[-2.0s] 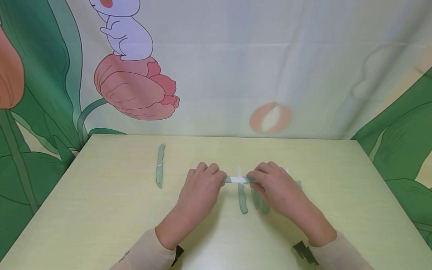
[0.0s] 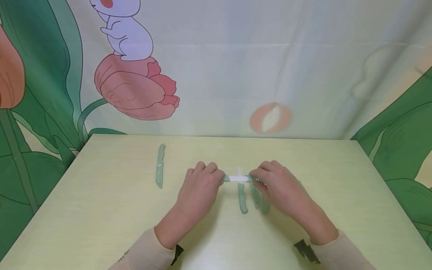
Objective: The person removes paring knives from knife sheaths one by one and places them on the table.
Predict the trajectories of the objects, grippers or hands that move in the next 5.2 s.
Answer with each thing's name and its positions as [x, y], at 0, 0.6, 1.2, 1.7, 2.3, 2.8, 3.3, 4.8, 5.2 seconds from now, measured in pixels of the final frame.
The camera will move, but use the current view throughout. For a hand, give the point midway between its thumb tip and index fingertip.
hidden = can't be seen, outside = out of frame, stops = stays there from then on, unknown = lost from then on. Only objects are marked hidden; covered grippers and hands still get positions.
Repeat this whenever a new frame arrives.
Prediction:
green-handled paring knife with white blade: [225, 178] [225, 178] [223, 177] [220, 175] [216, 172] [212, 171] [212, 174] hidden hidden
green knife sheath: [259, 179] [260, 179] [261, 177] [263, 177] [261, 173] [248, 175] [237, 177] hidden hidden
left hand: [217, 176] [216, 176] [214, 174] [211, 172] [206, 171] [204, 172] [204, 173] [211, 179] [212, 181]
right hand: [244, 177] [246, 176] [249, 174] [251, 173] [250, 170] [237, 168] [228, 168] [220, 181] [221, 181]

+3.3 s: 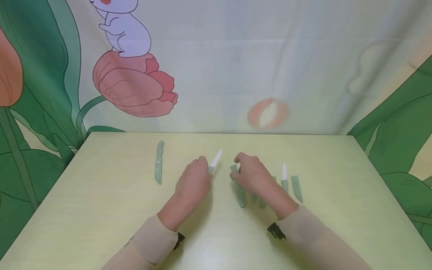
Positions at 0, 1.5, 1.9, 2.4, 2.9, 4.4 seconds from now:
green-handled paring knife with white blade: [211, 170] hidden hidden hidden hidden [214, 186]
green knife sheath: [236, 173] hidden hidden hidden hidden [226, 182]
left hand: [203, 169] [209, 175] [211, 176] [211, 175] [210, 175] [188, 158]
right hand: [227, 164] [219, 176] [220, 176] [221, 177] [221, 175] [213, 172]

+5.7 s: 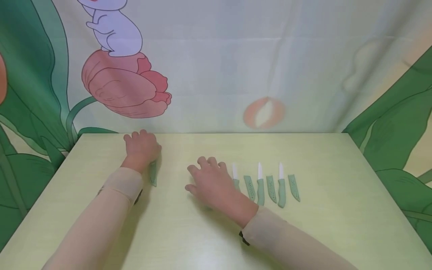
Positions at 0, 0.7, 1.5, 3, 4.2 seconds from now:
green-handled paring knife with white blade: hidden [160, 163] [170, 165] [203, 158] [221, 169]
green knife sheath: [153, 174] [168, 175] [179, 173] [218, 164] [239, 171]
left hand: [156, 145] [156, 148] [163, 149] [186, 143] [201, 159]
right hand: [187, 173] [180, 175] [187, 175] [220, 165] [237, 167]

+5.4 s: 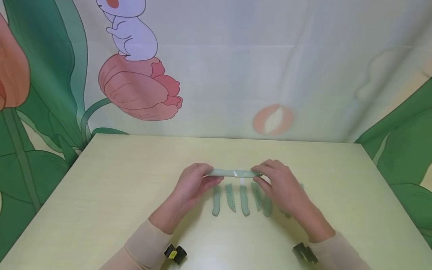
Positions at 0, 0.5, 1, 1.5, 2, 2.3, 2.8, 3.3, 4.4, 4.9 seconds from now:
green-handled paring knife with white blade: [229, 173] [230, 172] [229, 174] [228, 176] [228, 177] [229, 179] [235, 188] stops
green knife sheath: [248, 174] [249, 173] [248, 175] [246, 176] [245, 177] [246, 179] [251, 189] stops
left hand: [208, 164] [212, 159] [218, 166] [219, 172] [218, 174] [219, 176] [223, 183] stops
right hand: [244, 172] [245, 171] [244, 173] [242, 174] [243, 175] [242, 175] [237, 181] [237, 185] stops

